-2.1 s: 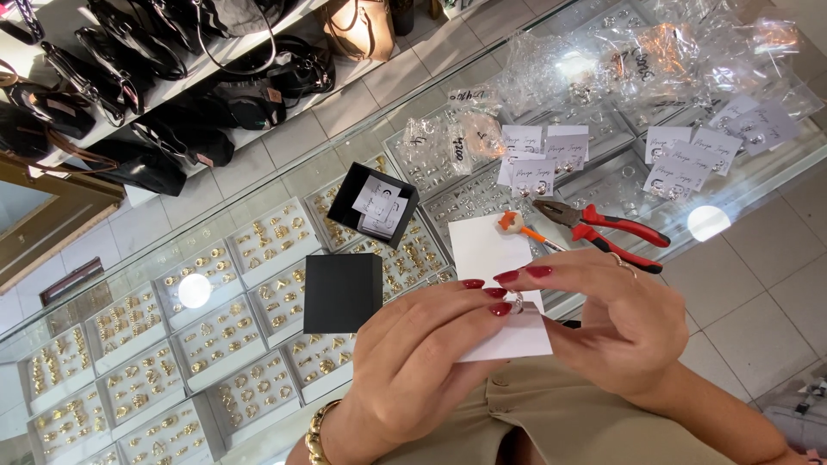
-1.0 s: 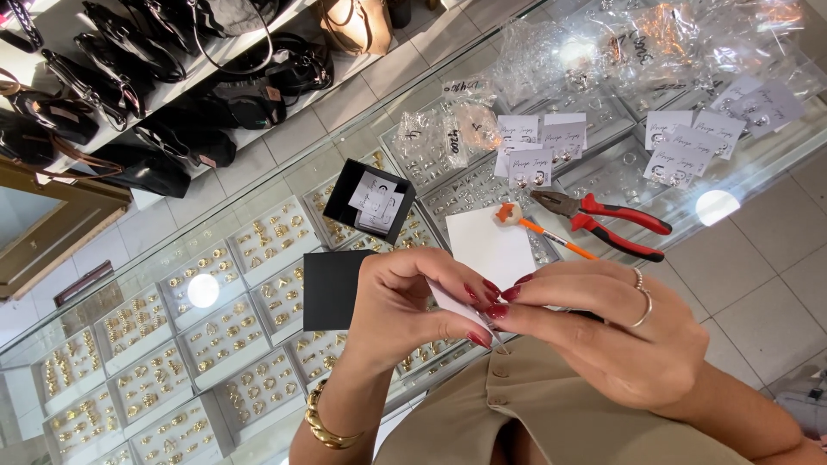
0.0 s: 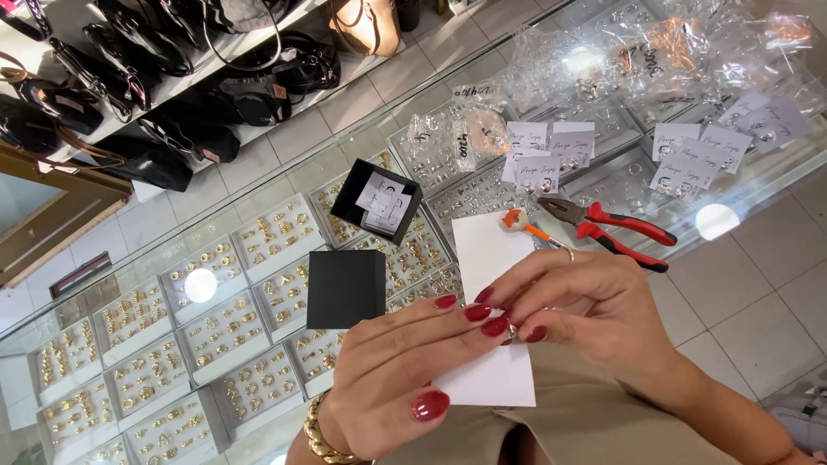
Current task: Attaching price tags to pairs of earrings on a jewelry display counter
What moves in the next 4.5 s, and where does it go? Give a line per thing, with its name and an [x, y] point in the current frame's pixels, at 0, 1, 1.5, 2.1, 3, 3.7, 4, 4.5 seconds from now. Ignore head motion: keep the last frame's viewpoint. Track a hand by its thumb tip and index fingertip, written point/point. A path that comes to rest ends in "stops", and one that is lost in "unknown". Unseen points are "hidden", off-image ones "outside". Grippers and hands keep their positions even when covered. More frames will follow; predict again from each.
white earring card with silver hoops: [491, 366] [478, 387] [450, 358] [485, 278] [499, 260] [523, 246] [516, 245] [517, 250]
left hand: [432, 384]/[483, 330] [471, 366]/[490, 347] [472, 347]/[487, 314] [461, 281]/[478, 268] [471, 250]/[470, 239] [488, 281]/[494, 248] [485, 269]/[492, 258] [486, 268]/[490, 254]
right hand: [520, 323]/[511, 322] [511, 341]/[521, 341] [541, 347]/[515, 299] [527, 262]/[510, 255] [512, 250]/[510, 267] [525, 246]/[510, 266] [525, 250]/[516, 271] [513, 268]/[501, 265]

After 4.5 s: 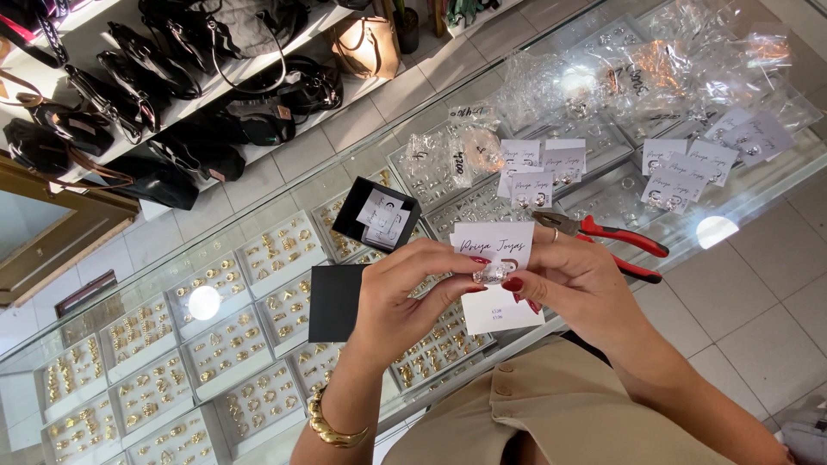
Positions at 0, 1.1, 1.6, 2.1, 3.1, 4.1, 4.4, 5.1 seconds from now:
white earring card with silver hoops: [494, 252] [808, 144] [755, 126] [750, 131] [732, 144] stops
white earring card with silver hoops: hidden hidden hidden hidden [419, 206] [496, 241] stops
left hand: [480, 277]/[483, 263] [426, 249]/[434, 241] [429, 256]/[438, 250] [367, 220]/[373, 211] [409, 216]/[415, 217] [476, 320]/[493, 238] [473, 321]/[492, 232] [490, 256]/[499, 228]
right hand: [508, 277]/[497, 275] [806, 159]/[809, 157] [764, 144]/[776, 147] [625, 173]/[645, 163] [494, 311]/[488, 300] [503, 312]/[499, 314] [497, 315]/[499, 312] [528, 265]/[561, 241]

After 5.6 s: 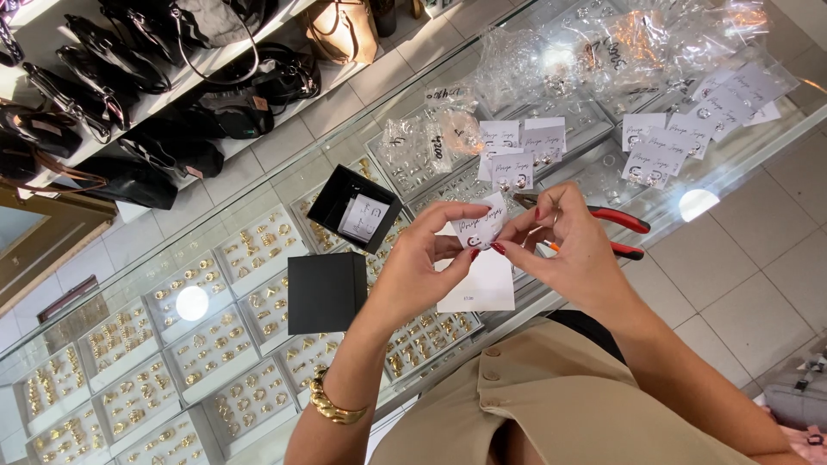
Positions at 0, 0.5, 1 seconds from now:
right hand: [498, 252]/[538, 219] [496, 251]/[539, 218] [496, 249]/[522, 207]

